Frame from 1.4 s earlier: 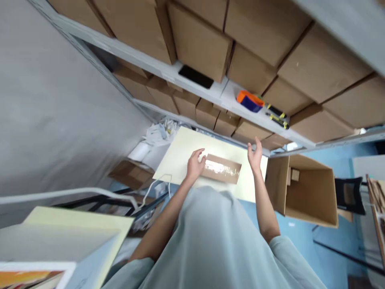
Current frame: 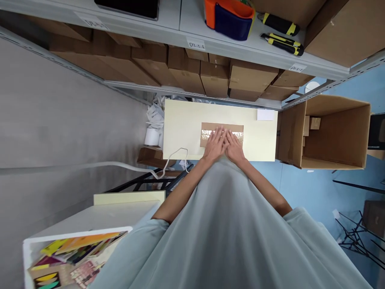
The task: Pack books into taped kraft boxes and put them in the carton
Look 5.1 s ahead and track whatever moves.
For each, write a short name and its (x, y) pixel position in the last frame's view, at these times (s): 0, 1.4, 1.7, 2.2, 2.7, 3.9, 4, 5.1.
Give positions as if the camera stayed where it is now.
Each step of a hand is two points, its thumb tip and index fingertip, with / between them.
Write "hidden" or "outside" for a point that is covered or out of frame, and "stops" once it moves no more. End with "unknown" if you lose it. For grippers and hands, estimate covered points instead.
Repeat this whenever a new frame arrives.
small taped kraft box: (222, 135) (225, 133) (229, 120) (216, 124) (205, 118) stops
orange and blue tape dispenser: (229, 18) (229, 18) (229, 18) (229, 18) (226, 16) (246, 123) (249, 129) (254, 153)
left hand: (228, 142)/(224, 130) (211, 133)/(208, 130) (211, 132)/(209, 125) (198, 132)/(196, 126) (194, 98)/(192, 85) (201, 141)/(193, 117) (206, 146)/(199, 118) (225, 168)/(228, 168)
right hand: (225, 144)/(223, 133) (241, 135)/(242, 132) (243, 136)/(246, 130) (229, 141)/(228, 138) (230, 30)/(234, 15) (225, 140)/(225, 135) (242, 143)/(239, 142) (257, 160)/(259, 158)

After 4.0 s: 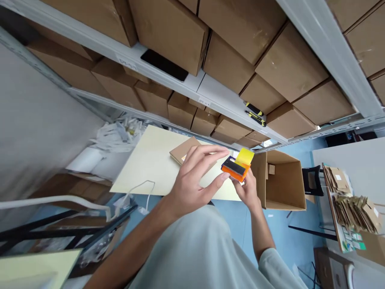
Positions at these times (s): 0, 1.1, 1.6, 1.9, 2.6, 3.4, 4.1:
small taped kraft box: (185, 152) (185, 152) (185, 152) (185, 152) (197, 153) (201, 155) (202, 169)
orange and blue tape dispenser: (237, 166) (231, 190) (217, 175) (216, 175) (219, 179) (231, 158) (207, 186)
left hand: (226, 171)/(232, 154) (202, 207)/(204, 207) (185, 183)/(186, 182) (187, 175)/(187, 172) (204, 166)/(196, 164) (206, 167)/(198, 164) (188, 166)/(189, 166)
right hand: (233, 176)/(230, 176) (233, 199)/(235, 197) (217, 184)/(218, 179) (216, 183)/(217, 178) (218, 186)/(220, 183) (234, 164)/(235, 160) (217, 188)/(213, 188)

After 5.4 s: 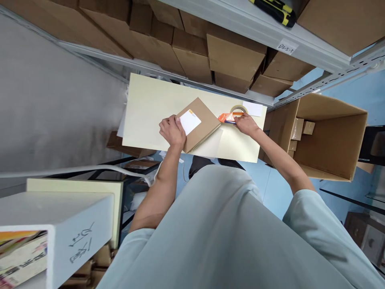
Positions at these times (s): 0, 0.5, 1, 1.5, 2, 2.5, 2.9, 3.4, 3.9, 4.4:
small taped kraft box: (196, 125) (176, 121) (180, 122) (183, 124) (169, 126) (169, 126) (180, 125) (187, 123) stops
orange and blue tape dispenser: (233, 116) (214, 143) (244, 148) (226, 124) (226, 78) (216, 24) outside stops
left hand: (177, 119)/(177, 116) (207, 126)/(209, 125) (213, 133)/(214, 132) (211, 135)/(215, 133) (217, 115)/(217, 100) (214, 36)/outside (189, 124)/(178, 111) (186, 146)/(175, 145) (191, 143)/(185, 141) (193, 143)/(187, 141)
right hand: (234, 124)/(237, 120) (215, 152)/(215, 149) (244, 156)/(247, 154) (226, 129)/(229, 121) (225, 89)/(231, 80) unknown

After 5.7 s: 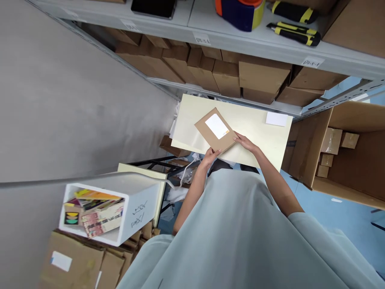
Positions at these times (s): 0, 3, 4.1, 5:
small taped kraft box: (216, 131) (235, 130) (234, 133) (230, 131)
left hand: (222, 148)/(220, 145) (226, 126)/(224, 124) (226, 128)/(222, 125) (268, 129)/(263, 115)

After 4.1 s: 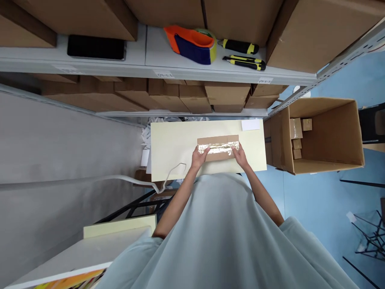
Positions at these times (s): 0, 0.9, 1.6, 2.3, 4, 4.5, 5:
white shipping label: (251, 124) (251, 124) (250, 123) (252, 123) (255, 121) (256, 119) (239, 123)
left hand: (209, 147)/(205, 144) (247, 137)/(240, 126) (244, 138)/(242, 131) (242, 138)/(241, 132) (246, 126)/(245, 121) (243, 119)/(240, 117) (231, 122)/(231, 123)

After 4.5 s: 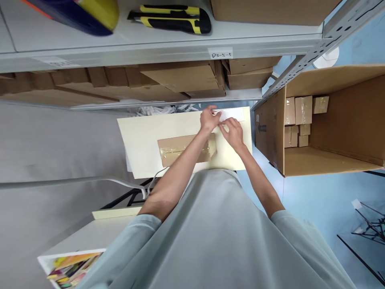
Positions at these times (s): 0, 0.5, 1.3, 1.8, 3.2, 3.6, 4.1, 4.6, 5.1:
small taped kraft box: (184, 150) (184, 150) (184, 150) (178, 156) (173, 159) (178, 154) (127, 178) stops
white shipping label: (231, 115) (213, 118) (200, 133) (190, 155) (203, 139) (193, 139) (148, 166) (127, 172) (112, 195)
left hand: (220, 111)/(217, 108) (205, 117)/(205, 118) (184, 135)/(186, 137) (157, 154)/(165, 150) (149, 159)/(151, 143) (155, 148)/(157, 143) (133, 196)/(148, 185) (122, 199)/(136, 192) (115, 202)/(127, 199)
right hand: (223, 123)/(220, 123) (223, 123)/(221, 111) (212, 116)/(215, 112) (192, 160)/(200, 157) (203, 140)/(204, 140) (192, 139)/(197, 139) (146, 179)/(159, 168) (126, 183)/(144, 171) (117, 202)/(127, 195)

